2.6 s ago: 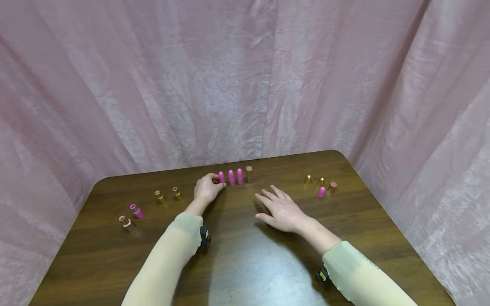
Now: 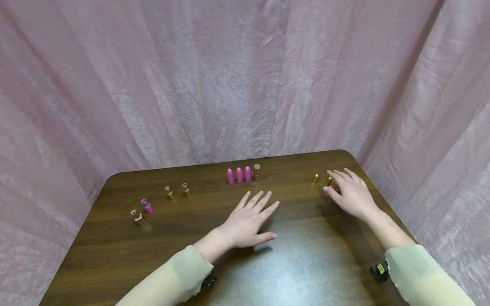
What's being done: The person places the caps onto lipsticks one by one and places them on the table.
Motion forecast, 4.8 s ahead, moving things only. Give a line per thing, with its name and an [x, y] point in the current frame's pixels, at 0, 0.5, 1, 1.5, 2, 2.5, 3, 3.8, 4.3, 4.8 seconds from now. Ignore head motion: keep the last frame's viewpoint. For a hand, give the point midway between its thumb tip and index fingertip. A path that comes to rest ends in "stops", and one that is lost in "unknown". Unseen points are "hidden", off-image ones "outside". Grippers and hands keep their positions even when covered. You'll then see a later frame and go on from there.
rose-gold lipstick cap: hidden [340, 186] [342, 183] [341, 183] [347, 181] [335, 178] [309, 191] [267, 205] [252, 208] [226, 213]
right hand: [322, 179] [338, 183] [337, 186] [337, 187] [341, 184] [330, 180] [303, 195] [264, 207] [249, 210] [225, 215]

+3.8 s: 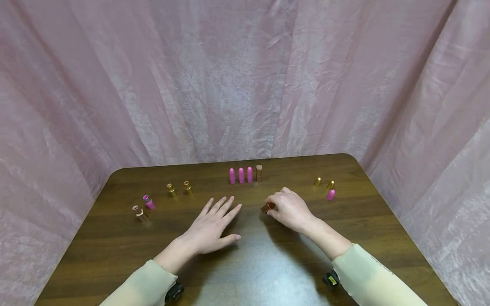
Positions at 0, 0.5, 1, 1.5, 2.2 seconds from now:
rose-gold lipstick cap: [268, 207] [253, 208] [227, 213] [223, 216] [230, 214]
left hand: [238, 220] [209, 218] [165, 210] [132, 213] [140, 216]
right hand: [265, 208] [250, 210] [226, 215] [221, 217] [227, 216]

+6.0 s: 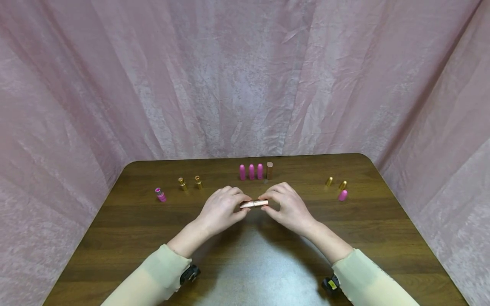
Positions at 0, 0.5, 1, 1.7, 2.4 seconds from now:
rose-gold lipstick cap: [261, 203] [260, 204] [260, 206] [258, 206] [234, 185]
rose-gold lipstick base: [247, 205] [246, 206] [247, 210] [248, 208] [232, 193]
left hand: [247, 205] [248, 206] [249, 211] [250, 210] [232, 192]

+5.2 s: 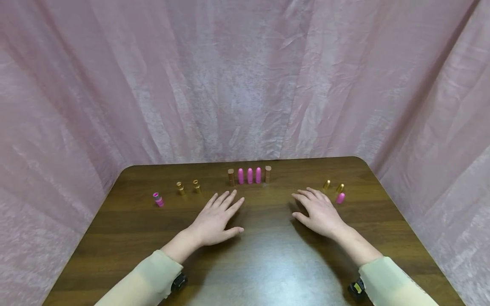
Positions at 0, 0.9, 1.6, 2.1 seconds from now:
pink lipstick cap: [341, 198] [340, 197] [340, 196] [326, 197]
left hand: [242, 212] [304, 225] unknown
right hand: [291, 203] [336, 195] [334, 199] [320, 199]

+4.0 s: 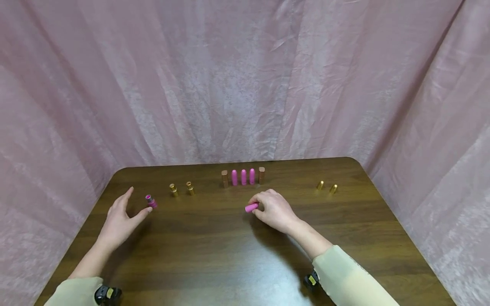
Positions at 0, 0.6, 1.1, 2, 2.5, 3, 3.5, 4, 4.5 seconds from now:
pink lipstick cap: [251, 207] [241, 211] [244, 211] [253, 208] [261, 201] [263, 200] [254, 200] [251, 203] [248, 204]
pink lipstick base: [152, 201] [151, 202] [152, 201] [148, 201] [163, 202] [195, 204] [223, 204] [231, 205] [232, 205]
left hand: [140, 197] [147, 203] [151, 203] [147, 202] [161, 204] [193, 206] [219, 205] [228, 205] [230, 206]
right hand: [249, 208] [239, 211] [242, 211] [249, 208] [258, 201] [260, 198] [251, 200] [248, 202] [245, 204]

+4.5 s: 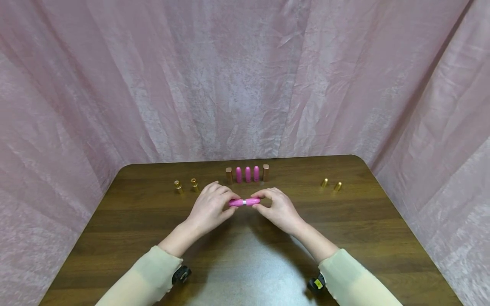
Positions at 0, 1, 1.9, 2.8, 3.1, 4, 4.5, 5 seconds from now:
pink lipstick cap: [253, 201] [253, 203] [253, 206] [253, 189] [251, 182] stops
pink lipstick base: [237, 202] [239, 204] [242, 207] [250, 195] [250, 189] stops
left hand: [235, 203] [239, 204] [241, 208] [249, 195] [249, 189] [248, 188] [248, 187] [242, 195]
right hand: [250, 201] [248, 203] [248, 207] [258, 195] [267, 198] [272, 200] stops

